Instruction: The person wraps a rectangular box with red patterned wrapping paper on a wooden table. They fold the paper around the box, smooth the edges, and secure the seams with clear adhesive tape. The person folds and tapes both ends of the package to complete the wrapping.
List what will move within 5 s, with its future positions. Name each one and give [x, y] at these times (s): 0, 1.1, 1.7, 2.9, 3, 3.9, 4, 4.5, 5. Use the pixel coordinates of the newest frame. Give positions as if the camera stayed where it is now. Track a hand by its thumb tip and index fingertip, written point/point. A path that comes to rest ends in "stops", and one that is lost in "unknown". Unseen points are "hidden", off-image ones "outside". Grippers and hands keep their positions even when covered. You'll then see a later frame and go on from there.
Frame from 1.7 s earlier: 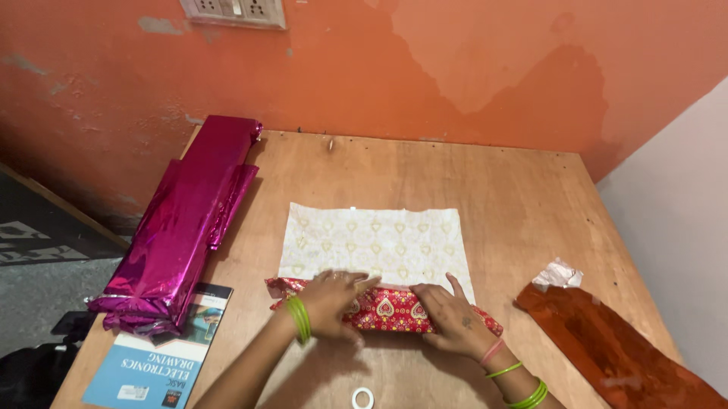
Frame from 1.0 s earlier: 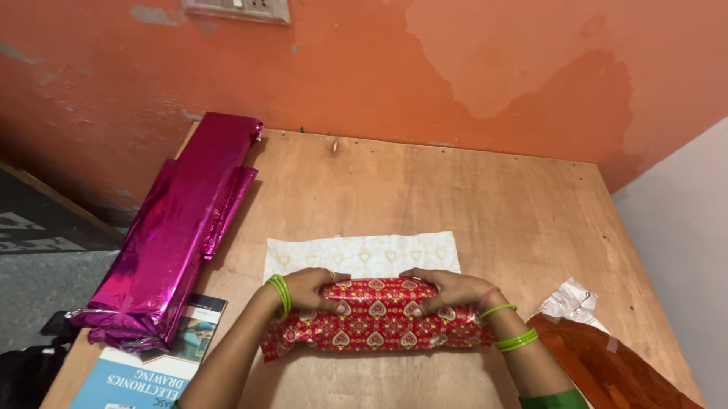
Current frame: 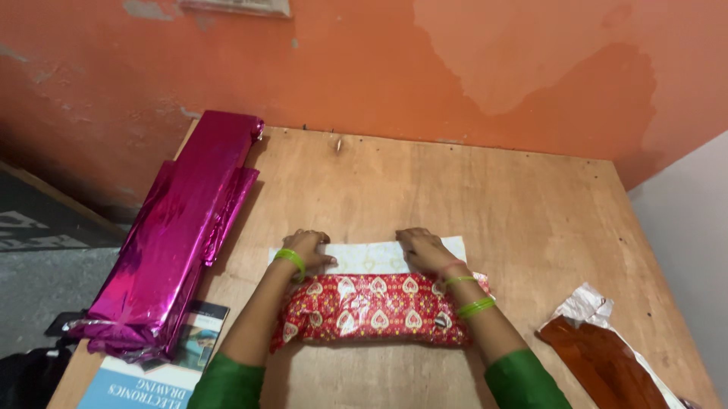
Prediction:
box in red patterned wrapping paper: [375, 302] [378, 344] [381, 347] [391, 335] [392, 336] stops
small roll of clear tape: outside outside outside outside outside [427, 319] [427, 317] [417, 310] [413, 313]
left hand: [330, 263]/[324, 245] [330, 307]/[332, 294] [353, 375]/[357, 306] [373, 363]/[377, 308] [373, 364]/[376, 308] [396, 348]/[378, 309] [395, 345]/[378, 307] [392, 341]/[378, 311] [378, 328]/[378, 319]
right hand: [406, 254]/[397, 235] [411, 339]/[407, 318] [398, 395]/[411, 324] [412, 399]/[415, 377] outside [435, 329]/[433, 320] [434, 324]/[431, 317] [413, 316]/[405, 311] [408, 348]/[389, 321]

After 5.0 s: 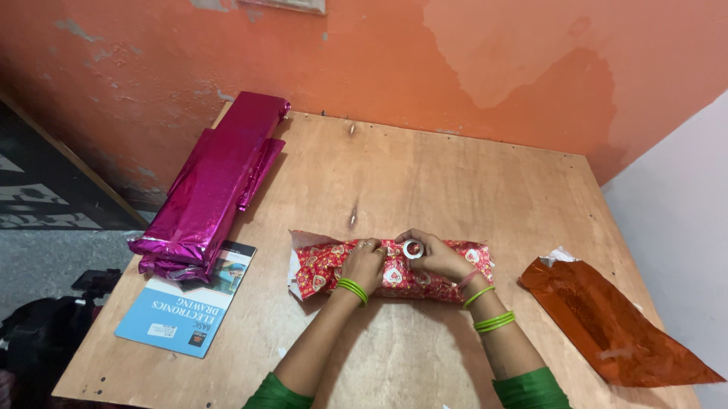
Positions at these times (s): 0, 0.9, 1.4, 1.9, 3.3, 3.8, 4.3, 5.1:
small roll of clear tape: [413, 249] [405, 249] [399, 242] [393, 239] [394, 244] [392, 241] [396, 233] [394, 232]
left hand: [384, 258]/[384, 252] [387, 271]/[386, 251] [392, 259]/[386, 259] [390, 257]/[385, 259] [393, 271]/[387, 255] stops
right hand: [410, 265]/[395, 245] [408, 263]/[398, 250] [401, 252]/[397, 239] [394, 249]/[389, 228] [396, 253]/[392, 231] [394, 252]/[386, 227] [393, 244]/[396, 223] [394, 242]/[388, 225]

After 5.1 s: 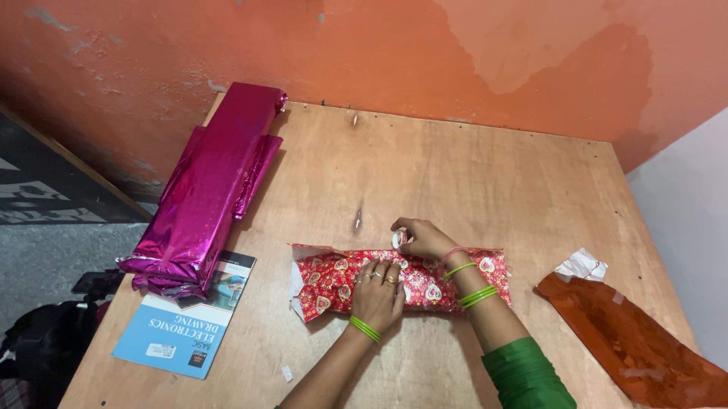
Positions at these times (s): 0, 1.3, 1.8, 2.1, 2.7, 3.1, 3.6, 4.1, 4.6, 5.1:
small roll of clear tape: [400, 239] [402, 246] [402, 246] [402, 246] [395, 240] [387, 228] [386, 227] [382, 216] [401, 237] [411, 332]
small silver cutter blade: hidden hidden outside outside [421, 265] [405, 244] [402, 245] [419, 240] [475, 347] [437, 396]
left hand: [401, 284]/[395, 263] [392, 361]/[392, 353] [374, 346]/[378, 335] [360, 293]/[361, 281] [405, 237]/[397, 241] [398, 235]/[392, 228] [398, 235]/[390, 226] [390, 223]/[382, 208] [406, 241]/[392, 229] [402, 334]/[409, 312]
right hand: [401, 250]/[394, 230] outside outside outside/[496, 402] [432, 265]/[427, 251] [412, 248]/[411, 244] [407, 250]/[405, 244] [427, 248]/[426, 244] [477, 350]/[475, 341] [455, 373]/[458, 352]

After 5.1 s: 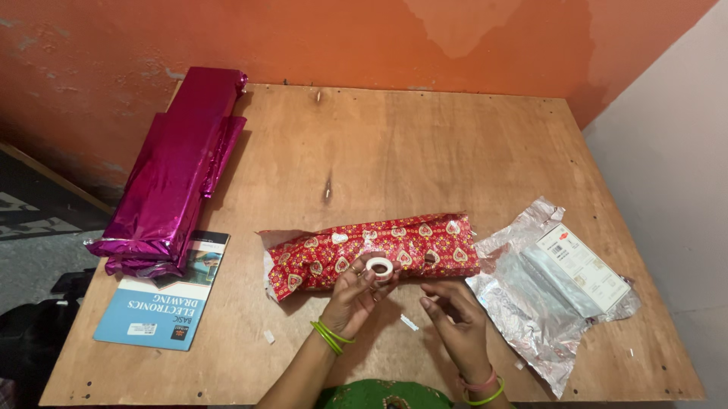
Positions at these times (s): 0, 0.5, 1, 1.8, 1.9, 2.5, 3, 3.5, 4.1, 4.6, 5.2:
small roll of clear tape: [379, 268] [393, 286] [402, 296] [382, 325] [373, 330] [366, 357] [380, 351] stops
left hand: [372, 273]/[378, 256] [391, 301]/[390, 271] [393, 308]/[401, 276] [385, 341]/[380, 329] [377, 343]/[372, 338] [359, 342]/[349, 349] [267, 260]/[260, 267] [280, 266]/[279, 268] [275, 247]/[267, 240] [260, 242]/[266, 244] [258, 243]/[247, 236]
right hand: [425, 305]/[426, 287] [404, 305]/[411, 287] [410, 315]/[415, 309] [394, 314]/[395, 311] [390, 315]/[391, 313] [381, 330]/[388, 321] [393, 292]/[393, 283] [361, 286]/[349, 257] [363, 289]/[352, 264] stops

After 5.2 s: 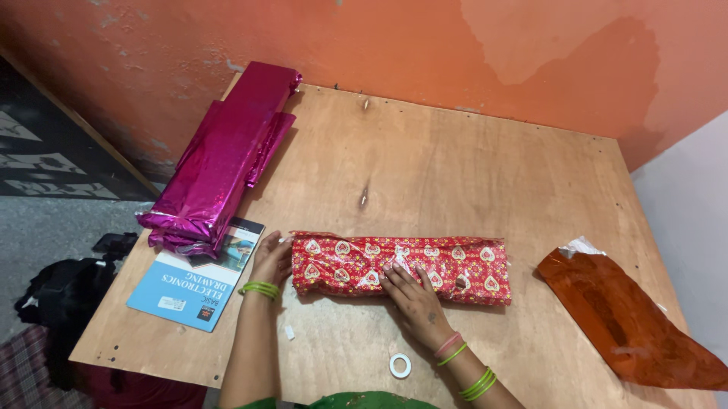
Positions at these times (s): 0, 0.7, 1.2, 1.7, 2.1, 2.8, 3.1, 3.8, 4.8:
box in red patterned wrapping paper: [400, 268] [405, 257] [423, 246] [405, 228] [404, 232] [402, 234] [403, 228] [411, 218] [410, 216]
left hand: [291, 241]/[280, 233] [319, 300]/[319, 295] [368, 247]/[364, 219] [346, 253]/[348, 240] [366, 296]/[373, 280] [383, 311]/[399, 287] [387, 303]/[399, 275] [389, 256]/[387, 245] [395, 250]/[378, 223]
right hand: [390, 303]/[383, 275] [415, 292]/[407, 266] [427, 277]/[438, 253] [452, 280]/[450, 259] [433, 307]/[423, 282] [434, 307]/[412, 284] [435, 289]/[419, 267] [429, 249]/[423, 250] [435, 248]/[428, 248]

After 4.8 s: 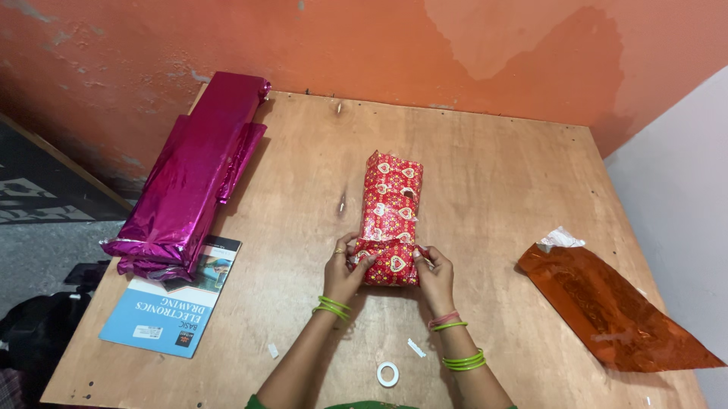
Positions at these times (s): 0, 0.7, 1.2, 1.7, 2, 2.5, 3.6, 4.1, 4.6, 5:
box in red patterned wrapping paper: [390, 222] [396, 220] [393, 212] [391, 213] [387, 222] [391, 226] [383, 243] stops
small roll of clear tape: [388, 374] [388, 374] [388, 374] [388, 374] [388, 374] [388, 374] [420, 279] [403, 275] stops
left hand: [376, 257]/[358, 231] [374, 245]/[375, 229] [372, 238]/[371, 220] [368, 245]/[370, 226] [370, 250]/[369, 231] [372, 256]/[370, 236] [376, 288]/[387, 279] [387, 281]/[381, 260] [379, 272]/[380, 271] [378, 269]/[379, 269]
right hand: [416, 252]/[410, 253] [411, 245]/[412, 245] [414, 238]/[418, 224] [377, 269]/[376, 235] [398, 255]/[391, 239] [400, 370]/[399, 356] [427, 275]/[410, 265] [405, 271]/[394, 264] [403, 277]/[392, 274] [394, 258]/[390, 268]

